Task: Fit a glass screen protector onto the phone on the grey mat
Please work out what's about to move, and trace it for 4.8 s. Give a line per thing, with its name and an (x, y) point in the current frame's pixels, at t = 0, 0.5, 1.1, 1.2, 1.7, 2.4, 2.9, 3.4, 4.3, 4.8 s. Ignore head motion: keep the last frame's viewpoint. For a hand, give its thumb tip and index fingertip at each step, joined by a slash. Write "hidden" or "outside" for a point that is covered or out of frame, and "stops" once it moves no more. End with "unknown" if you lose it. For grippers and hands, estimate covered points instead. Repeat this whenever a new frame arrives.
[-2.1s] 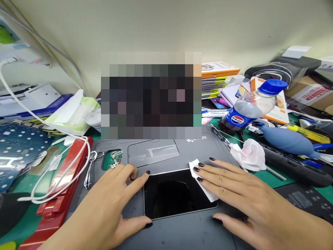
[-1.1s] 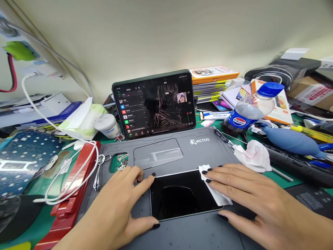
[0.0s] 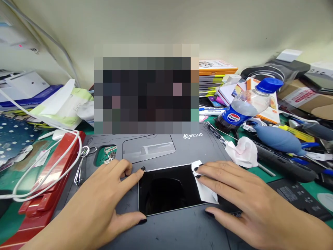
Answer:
white cleaning wipe: (204, 183) (209, 193) (203, 178) (203, 179) (209, 186) (204, 179) (202, 186) (201, 180) (205, 197) (207, 193)
right hand: (212, 196)/(198, 183) (214, 202)/(204, 196) (211, 195)/(197, 175) (212, 195)/(198, 176) (213, 196)/(203, 182) (210, 196)/(199, 174) (207, 203)/(195, 185) (205, 196)/(193, 177) (209, 205)/(201, 197) (210, 200)/(203, 194)

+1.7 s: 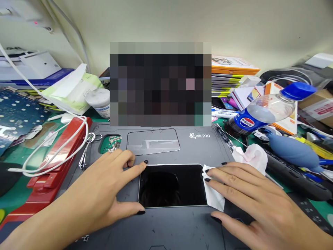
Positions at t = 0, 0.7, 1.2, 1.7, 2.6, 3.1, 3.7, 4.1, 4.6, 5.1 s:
white cleaning wipe: (212, 190) (208, 182) (206, 187) (205, 180) (208, 199) (210, 195) (207, 200) (203, 203) (201, 196) (228, 135)
left hand: (136, 195)/(145, 167) (139, 198)/(144, 167) (137, 197)/(143, 166) (137, 197)/(142, 166) (135, 195)/(142, 167) (136, 195)/(141, 167) (135, 194)/(141, 167) (136, 194)/(142, 167) (135, 199)/(142, 166) (126, 153)/(130, 131)
right hand: (217, 200)/(207, 185) (213, 200)/(203, 176) (209, 206)/(198, 187) (207, 198)/(197, 178) (211, 209)/(203, 200) (213, 204)/(205, 196) (212, 202)/(209, 211) (208, 208)/(202, 211) (209, 209)/(198, 204) (228, 174)/(217, 165)

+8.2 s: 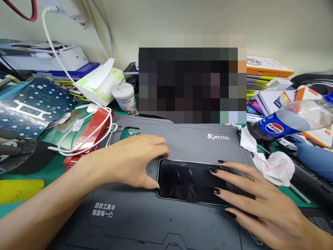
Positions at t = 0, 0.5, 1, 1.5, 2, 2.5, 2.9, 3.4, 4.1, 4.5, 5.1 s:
right hand: (233, 199)/(218, 195) (229, 199)/(214, 196) (228, 198)/(212, 195) (229, 199)/(210, 195) (229, 200)/(211, 197) (229, 199)/(211, 198) (229, 198)/(210, 196) (230, 199)/(211, 197) stops

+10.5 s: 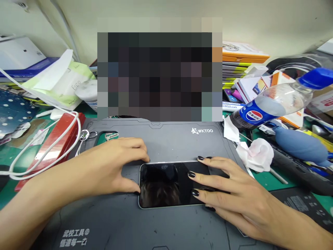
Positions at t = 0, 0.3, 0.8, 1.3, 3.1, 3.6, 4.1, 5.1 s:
yellow squeeze bottle: outside outside outside outside outside (59, 206) (117, 193) outside
left hand: (137, 182)/(145, 168) (138, 196)/(147, 168) (142, 197)/(145, 174) (141, 201)/(145, 183) outside unknown
right hand: (214, 195)/(198, 197) (210, 203)/(196, 196) (212, 221)/(218, 155) (249, 226)/(242, 144) unknown

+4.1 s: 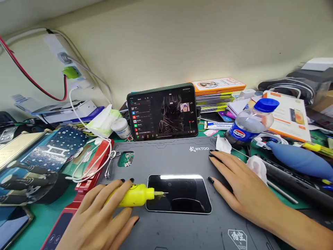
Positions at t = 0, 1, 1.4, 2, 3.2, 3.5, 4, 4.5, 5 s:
white cleaning wipe: (223, 144) (223, 144) (223, 144) (207, 163) (154, 193) (168, 195) (167, 198) (144, 194) (151, 184)
yellow squeeze bottle: (130, 196) (47, 195) (41, 201) (30, 214) stops
left hand: (129, 209)/(129, 211) (57, 229)/(48, 199) unknown

